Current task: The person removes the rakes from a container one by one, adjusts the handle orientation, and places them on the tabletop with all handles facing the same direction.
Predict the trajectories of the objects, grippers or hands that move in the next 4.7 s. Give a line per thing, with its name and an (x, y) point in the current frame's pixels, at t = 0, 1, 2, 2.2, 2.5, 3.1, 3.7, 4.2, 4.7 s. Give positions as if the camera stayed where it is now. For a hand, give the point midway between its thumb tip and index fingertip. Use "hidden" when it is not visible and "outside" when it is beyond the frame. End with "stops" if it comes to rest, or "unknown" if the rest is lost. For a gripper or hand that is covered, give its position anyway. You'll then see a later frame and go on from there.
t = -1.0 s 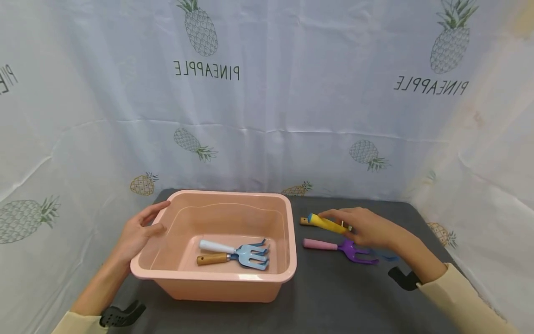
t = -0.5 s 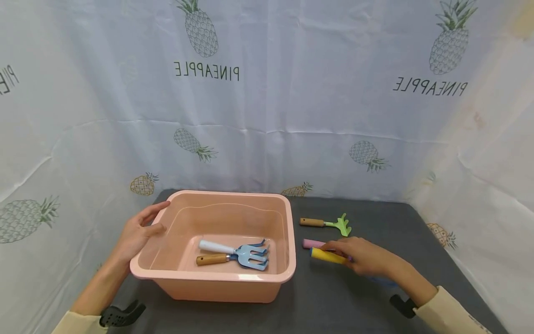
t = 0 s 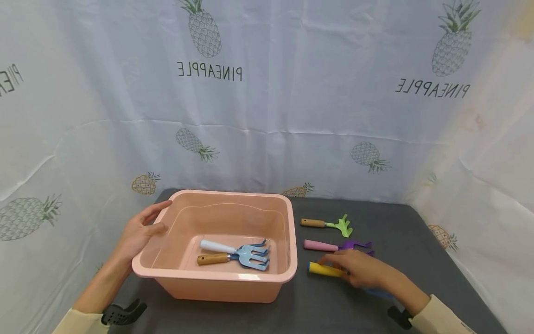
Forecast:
blue rake with yellow handle: (349, 276) (348, 280) (349, 280) (349, 280) (365, 278) stops
right hand: (332, 273) (332, 280) (331, 280) (331, 281) (330, 276) (331, 249) (307, 225) (282, 211) (250, 201)

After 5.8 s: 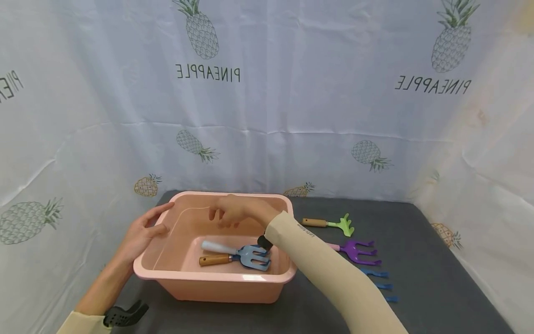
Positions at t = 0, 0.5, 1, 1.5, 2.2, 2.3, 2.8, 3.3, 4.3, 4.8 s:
pale blue rake: (237, 251) (237, 251) (237, 251) (237, 251) (237, 252) (237, 252) (237, 251) (236, 248) (233, 243) (231, 239)
right hand: (212, 226) (210, 236) (210, 243) (211, 248) (212, 251) (211, 249) (212, 250) (212, 247) (206, 244) (205, 239)

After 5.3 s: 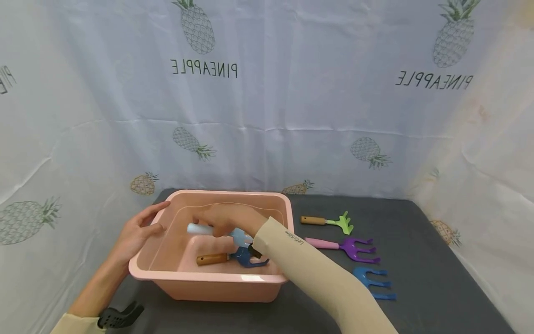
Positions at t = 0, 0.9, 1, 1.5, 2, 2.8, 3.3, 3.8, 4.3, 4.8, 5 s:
pale blue rake: (227, 233) (221, 210) (223, 207) (263, 189) (323, 187) (373, 208) (389, 218) (390, 225) (388, 227) stops
right hand: (202, 233) (196, 205) (198, 202) (237, 182) (298, 183) (355, 205) (373, 216) (376, 224) (375, 229) stops

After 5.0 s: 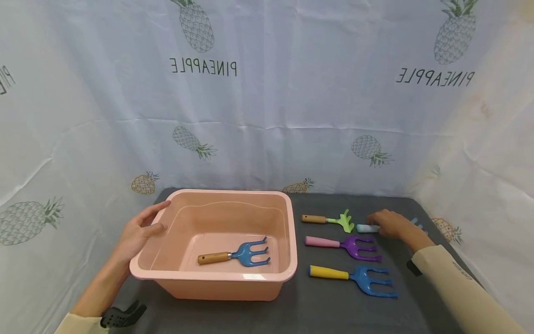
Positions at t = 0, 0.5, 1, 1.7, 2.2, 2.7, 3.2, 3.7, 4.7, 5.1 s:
right hand: (379, 231) (378, 226) (357, 200) (295, 191) (245, 201) (216, 223) (214, 236) (207, 245) (222, 262) (220, 264)

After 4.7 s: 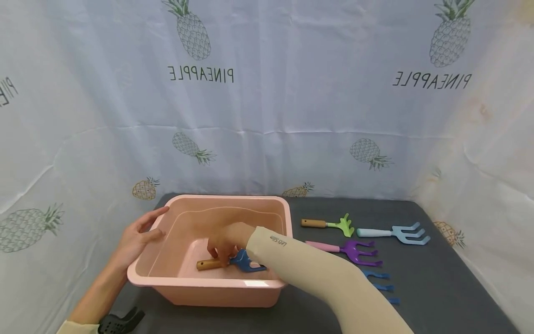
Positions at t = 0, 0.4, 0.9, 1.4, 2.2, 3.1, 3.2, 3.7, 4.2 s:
blue rake with wooden handle: (233, 261) (233, 260) (233, 260) (233, 255) (227, 243) (225, 224) (226, 222) (249, 206) (313, 203)
right hand: (220, 267) (218, 270) (220, 267) (219, 263) (210, 252) (203, 230) (204, 228) (227, 210) (290, 207)

